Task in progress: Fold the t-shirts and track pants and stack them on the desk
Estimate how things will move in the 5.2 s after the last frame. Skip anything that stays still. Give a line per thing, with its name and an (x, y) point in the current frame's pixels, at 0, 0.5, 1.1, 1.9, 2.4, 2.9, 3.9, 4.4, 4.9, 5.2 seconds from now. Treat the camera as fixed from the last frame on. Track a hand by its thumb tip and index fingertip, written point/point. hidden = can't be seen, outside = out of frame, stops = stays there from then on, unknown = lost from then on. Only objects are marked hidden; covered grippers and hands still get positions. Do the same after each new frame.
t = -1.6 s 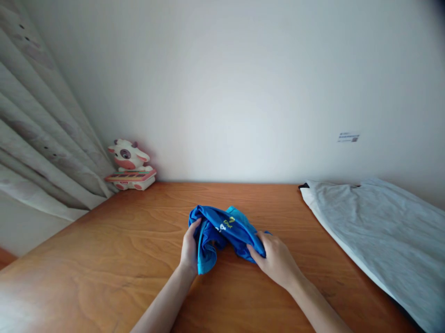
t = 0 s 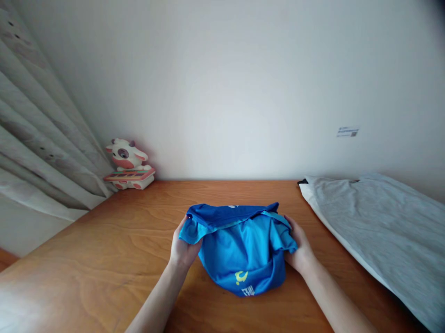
blue marathon t-shirt: (240, 248) (241, 257) (241, 260) (240, 258) (240, 246) (240, 246) (230, 246) (231, 243) (233, 214) (236, 222)
left hand: (192, 213)/(195, 212) (214, 223)/(214, 223) (230, 248)/(221, 251) (223, 245)/(228, 224) (203, 219)/(208, 228) (232, 268)/(243, 252) (192, 216)/(196, 219) (204, 189)/(212, 195) (192, 165)/(194, 176) (203, 176)/(198, 192)

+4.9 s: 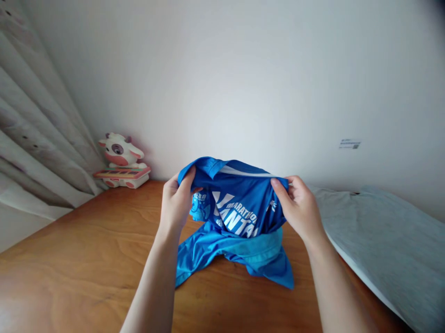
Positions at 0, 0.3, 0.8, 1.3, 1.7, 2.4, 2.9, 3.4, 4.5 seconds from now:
blue marathon t-shirt: (236, 227) (238, 234) (234, 237) (239, 235) (238, 231) (248, 261) (242, 246) (244, 257) (249, 278)
left hand: (195, 169)/(196, 181) (205, 181)/(198, 198) (195, 188)/(189, 207) (181, 199)/(181, 214) (181, 173)/(196, 163) (205, 204)/(207, 211) (222, 246)/(214, 242) (209, 259)/(207, 236) (217, 236)/(216, 228)
right hand: (273, 183)/(276, 189) (268, 196)/(272, 188) (279, 191)/(294, 201) (291, 186)/(301, 195) (292, 190)/(288, 202) (280, 226)/(277, 228) (266, 241)/(268, 235) (288, 273)/(285, 249) (332, 224)/(337, 218)

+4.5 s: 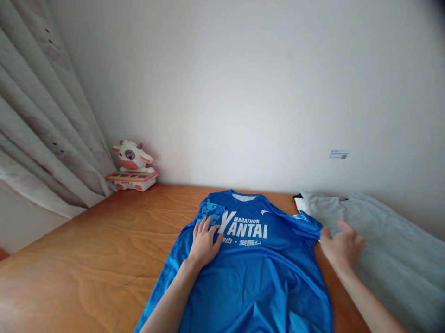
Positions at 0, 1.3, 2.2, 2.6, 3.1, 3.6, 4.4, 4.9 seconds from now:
blue marathon t-shirt: (249, 270) (243, 261) (245, 270) (246, 266) (241, 261) (249, 264) stops
left hand: (221, 233)/(220, 227) (197, 213)/(197, 207) (186, 215)/(189, 214) (181, 203)/(181, 202) (189, 197)/(188, 191) (204, 230)/(203, 221) (195, 229)/(203, 224) (182, 228)/(188, 223)
right hand: (321, 223)/(326, 219) (237, 228)/(235, 225) (254, 221)/(250, 216) (246, 217)/(244, 217) (216, 219)/(216, 217) (220, 218)/(221, 213) (229, 216)/(231, 211) (225, 220)/(226, 215)

